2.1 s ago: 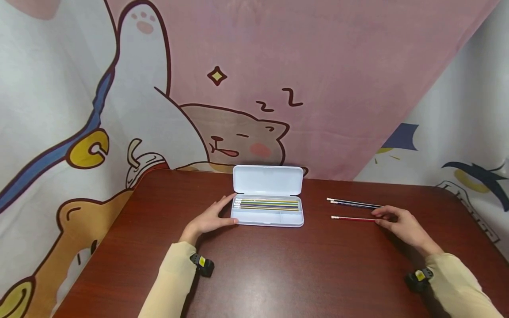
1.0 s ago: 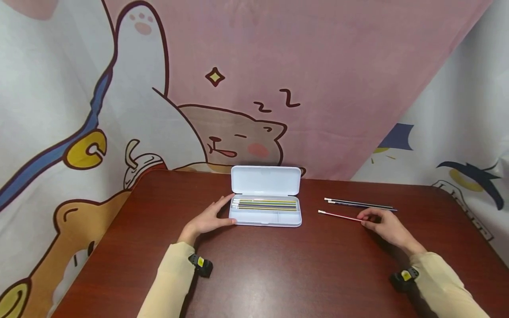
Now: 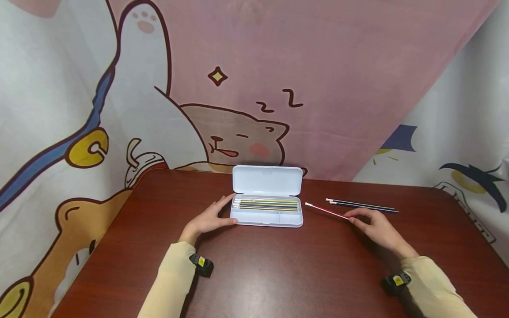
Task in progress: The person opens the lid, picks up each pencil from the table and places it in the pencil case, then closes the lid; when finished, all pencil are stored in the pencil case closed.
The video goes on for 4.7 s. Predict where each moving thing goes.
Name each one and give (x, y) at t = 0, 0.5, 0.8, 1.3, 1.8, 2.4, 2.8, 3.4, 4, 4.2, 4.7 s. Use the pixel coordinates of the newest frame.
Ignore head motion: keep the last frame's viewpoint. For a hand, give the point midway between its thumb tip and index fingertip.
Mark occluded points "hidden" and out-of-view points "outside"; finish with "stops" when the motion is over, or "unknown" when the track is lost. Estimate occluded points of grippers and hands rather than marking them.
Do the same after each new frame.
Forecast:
red pencil: (335, 214) (324, 212) (312, 211) (298, 207) (282, 205) (266, 208) stops
right hand: (353, 218) (340, 216) (329, 215) (315, 209) (300, 206) (286, 208) (281, 208) (286, 206) (311, 206) (321, 207) (351, 209)

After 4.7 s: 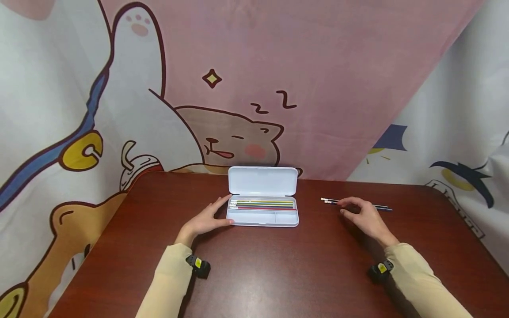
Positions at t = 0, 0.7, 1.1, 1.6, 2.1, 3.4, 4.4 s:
dark blue patterned pencil: (355, 207) (355, 207) (358, 205) (357, 209) (355, 212) (320, 209) (282, 204)
right hand: (346, 208) (370, 206) (374, 206) (373, 212) (371, 214) (335, 211) (302, 206)

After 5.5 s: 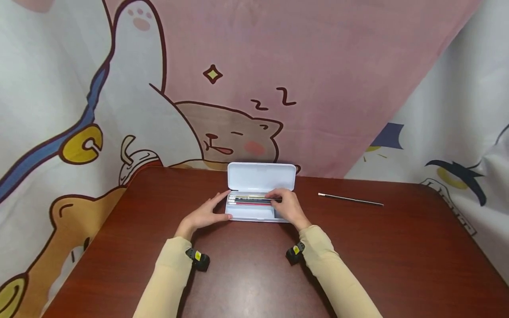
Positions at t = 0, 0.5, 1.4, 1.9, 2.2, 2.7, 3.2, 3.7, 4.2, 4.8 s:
black striped pencil: (351, 199) (351, 199) (351, 199) (351, 199) (351, 199) (350, 199) (350, 197) (348, 199) (348, 202) (341, 204)
right hand: (275, 200) (284, 197) (328, 199) (344, 197) (351, 196) (363, 196) (366, 202) (365, 202) (364, 205) (359, 206)

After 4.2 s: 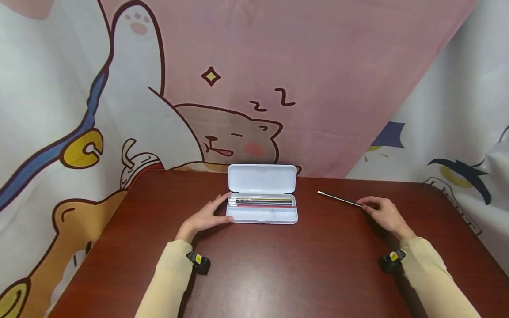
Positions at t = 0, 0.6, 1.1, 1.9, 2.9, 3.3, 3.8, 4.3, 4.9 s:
black striped pencil: (349, 202) (342, 204) (331, 203) (307, 200) (273, 195) (264, 197) stops
right hand: (366, 205) (361, 206) (347, 205) (324, 202) (295, 198) (284, 198) (278, 197) (278, 197) (285, 194)

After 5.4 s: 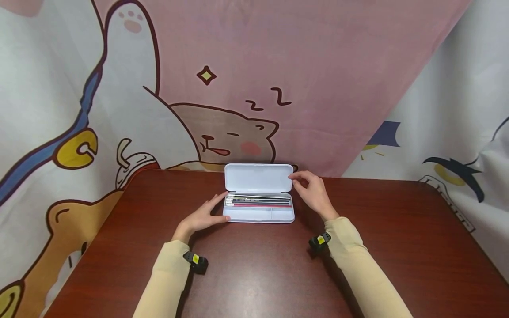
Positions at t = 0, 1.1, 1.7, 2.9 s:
right hand: (297, 180) (296, 178) (299, 190) (297, 212)

